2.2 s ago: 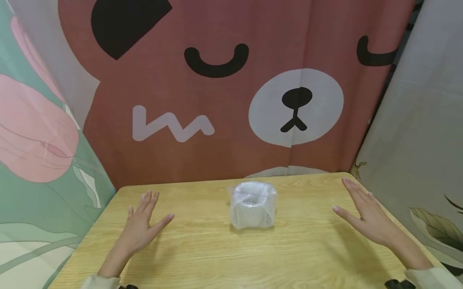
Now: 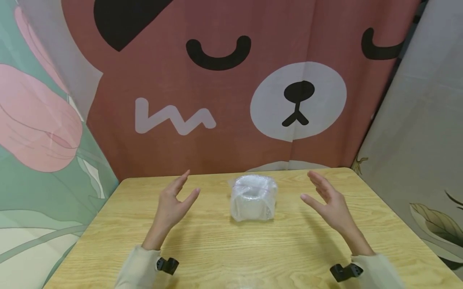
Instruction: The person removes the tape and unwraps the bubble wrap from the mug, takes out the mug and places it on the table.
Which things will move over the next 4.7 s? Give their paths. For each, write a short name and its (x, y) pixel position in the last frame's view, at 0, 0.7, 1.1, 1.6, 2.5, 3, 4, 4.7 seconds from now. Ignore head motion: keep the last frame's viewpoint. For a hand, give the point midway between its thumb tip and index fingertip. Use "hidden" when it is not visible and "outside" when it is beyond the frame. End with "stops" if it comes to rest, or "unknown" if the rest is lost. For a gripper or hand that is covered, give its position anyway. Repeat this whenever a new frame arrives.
left hand: (196, 181) (209, 181) (218, 179) (230, 181) (244, 183) (248, 183) (257, 187) (258, 188)
right hand: (309, 184) (300, 186) (297, 186) (289, 187) (282, 193) (278, 193) unknown

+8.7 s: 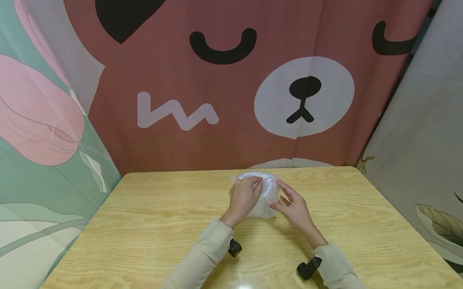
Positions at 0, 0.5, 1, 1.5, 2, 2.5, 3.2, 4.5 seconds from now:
small strip of clear tape: (265, 178) (264, 176) (262, 173) (259, 170) (256, 166) (253, 166) (248, 165) (229, 162)
left hand: (265, 181) (264, 179) (263, 177) (260, 176) (258, 174) (256, 173) (252, 171) (235, 168)

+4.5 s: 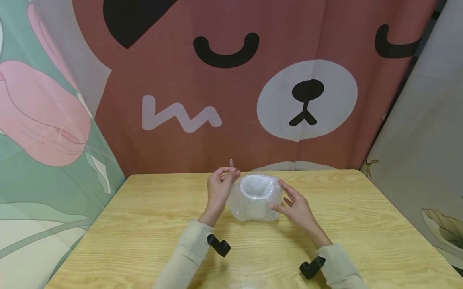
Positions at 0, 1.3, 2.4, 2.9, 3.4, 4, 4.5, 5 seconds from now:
clear bubble wrap sheet: (254, 199) (250, 199) (249, 199) (248, 199) (247, 199) stops
small strip of clear tape: (231, 164) (209, 167) (197, 173) hidden hidden hidden hidden hidden
left hand: (237, 170) (218, 171) (205, 176) (200, 179) (196, 180) (193, 184) (193, 185) (184, 183)

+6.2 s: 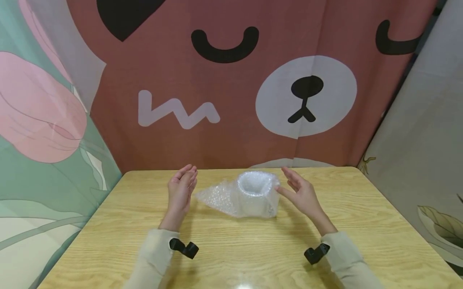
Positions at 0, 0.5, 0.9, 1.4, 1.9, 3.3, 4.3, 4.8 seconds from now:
clear bubble wrap sheet: (244, 197) (244, 197) (244, 197) (244, 197) (257, 202) stops
left hand: (194, 168) (213, 171) (228, 176) (244, 181) (251, 183) stops
right hand: (282, 177) (281, 171) (281, 171) (280, 173) (279, 176) (274, 179) stops

